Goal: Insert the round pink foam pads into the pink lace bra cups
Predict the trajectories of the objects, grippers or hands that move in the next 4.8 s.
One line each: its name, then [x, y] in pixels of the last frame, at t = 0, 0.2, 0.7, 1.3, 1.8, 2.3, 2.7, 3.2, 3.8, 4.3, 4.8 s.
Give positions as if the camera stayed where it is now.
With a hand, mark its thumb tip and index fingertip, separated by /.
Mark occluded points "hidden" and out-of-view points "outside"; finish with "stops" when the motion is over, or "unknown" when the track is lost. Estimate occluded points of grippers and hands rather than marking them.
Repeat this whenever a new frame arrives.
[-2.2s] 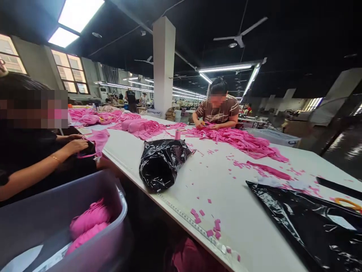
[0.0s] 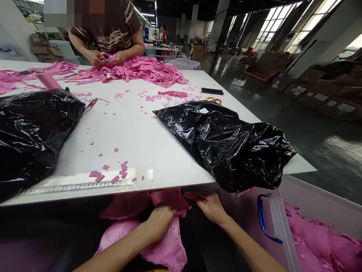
pink lace bra: [148, 203] [147, 204] [147, 205] [148, 205] [146, 204] [144, 206] [144, 206] [139, 211] [135, 215] [140, 216] [139, 226]
round pink foam pad: [195, 197] [185, 209] [179, 218] [178, 218] [177, 218] [174, 214] hidden hidden hidden hidden hidden
left hand: [169, 216]/[174, 218] [158, 232]/[163, 236] [172, 212]/[172, 213] [170, 210]/[172, 213] [171, 207]/[173, 211] [167, 205]/[170, 206] [155, 223]/[155, 234] [165, 219]/[166, 219] [165, 222]/[174, 226] unknown
right hand: [194, 195]/[191, 202] [185, 208]/[178, 210] [187, 217]/[182, 220] [186, 217]/[179, 214] [182, 216]/[176, 216] [174, 213]/[171, 217] [175, 213]/[173, 213] [167, 222]/[168, 221] [164, 217]/[161, 219] [163, 219]/[161, 219] [164, 222]/[163, 223]

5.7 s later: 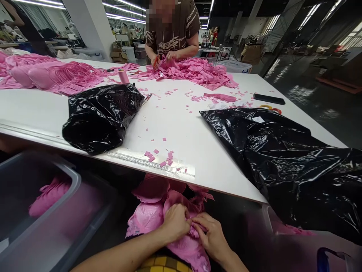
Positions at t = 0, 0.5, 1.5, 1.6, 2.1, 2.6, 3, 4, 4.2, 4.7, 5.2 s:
left hand: [187, 218]/[188, 218] [186, 216]/[189, 218] [185, 216]/[185, 215] [190, 218]/[190, 215] [196, 227]/[196, 219] [196, 227]/[195, 219] [197, 229]/[196, 226] [196, 231]/[197, 230] [193, 232]/[193, 235] [198, 230]/[196, 234] [186, 211]/[184, 209]
right hand: [196, 224]/[190, 224] [194, 219]/[193, 212] [191, 215]/[190, 219] [191, 214]/[190, 219] [193, 216]/[187, 214] [191, 215]/[186, 214] [193, 216]/[191, 215] [190, 216]/[188, 218] [187, 218]/[187, 229] [187, 210]/[187, 221] [188, 215]/[186, 217]

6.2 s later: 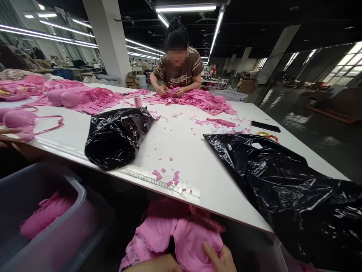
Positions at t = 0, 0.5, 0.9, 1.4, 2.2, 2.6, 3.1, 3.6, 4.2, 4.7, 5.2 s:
pink lace bra: [176, 234] [177, 253] [174, 253] [172, 256] [170, 257] [170, 257] [167, 260] [165, 259] [174, 256] [170, 265] [173, 242]
left hand: outside [197, 235]/[197, 238] [195, 236]/[196, 238] [190, 239]/[191, 234] [197, 244]/[193, 241] [196, 241]/[190, 244] [198, 245]/[191, 247] [197, 247]/[189, 247] [170, 238]/[177, 217] [145, 263]/[152, 235] [128, 236]/[122, 249]

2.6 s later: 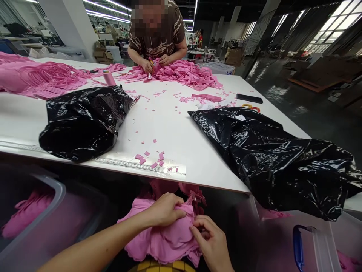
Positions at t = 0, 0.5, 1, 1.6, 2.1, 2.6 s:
pink lace bra: [159, 230] [158, 233] [156, 232] [165, 228] [161, 236] [159, 219]
left hand: [183, 212]/[178, 216] [185, 215]/[178, 218] [184, 216]/[177, 219] [160, 214]/[165, 195] [137, 240]/[142, 216] [109, 226]/[104, 239]
right hand: [191, 227]/[191, 231] [190, 225]/[189, 233] [186, 224]/[188, 230] [197, 220]/[197, 213] [188, 228]/[179, 213] [203, 235]/[203, 233]

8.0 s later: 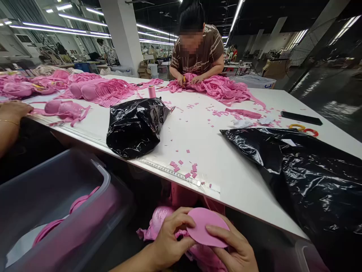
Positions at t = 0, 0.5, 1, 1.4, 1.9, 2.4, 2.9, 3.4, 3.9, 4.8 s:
round pink foam pad: [208, 227] [204, 227] [202, 232] [198, 229] [197, 221] [194, 224] [194, 228] [187, 227] [194, 218] [190, 216]
left hand: [198, 239]/[198, 230] [195, 243]/[197, 234] [192, 249]/[194, 236] [198, 243]/[194, 239] [198, 223]/[195, 211] [196, 223]/[189, 222] [194, 236]/[199, 230] [193, 229]/[189, 226] [193, 224]/[193, 225] [194, 213]/[189, 202]
right hand: [209, 241]/[205, 230] [210, 250]/[208, 235] [215, 255]/[208, 233] [205, 249]/[202, 237] [201, 224]/[200, 210] [198, 227]/[191, 220] [199, 222]/[196, 221] [196, 224]/[191, 223] [201, 225]/[198, 217] [195, 226]/[192, 220]

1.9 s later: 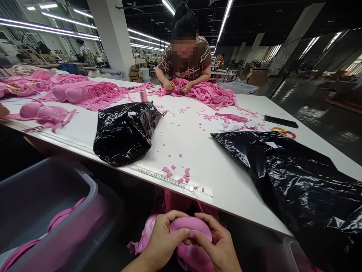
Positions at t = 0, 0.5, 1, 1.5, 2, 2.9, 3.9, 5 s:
round pink foam pad: [191, 229] [188, 233] [188, 237] [182, 237] [188, 226] [184, 225] [176, 236] [172, 245]
left hand: [192, 231]/[189, 218] [190, 232]/[183, 231] [188, 246]/[194, 239] [187, 239]/[184, 235] [187, 233]/[187, 234] [188, 221]/[183, 209] [170, 244]/[172, 242] [172, 244]/[175, 248]
right hand: [195, 232]/[194, 217] [192, 236]/[185, 229] [193, 230]/[190, 229] [190, 232]/[185, 232] [195, 233]/[192, 225] [189, 234]/[186, 229] [174, 237]/[179, 231] [170, 241]/[171, 246]

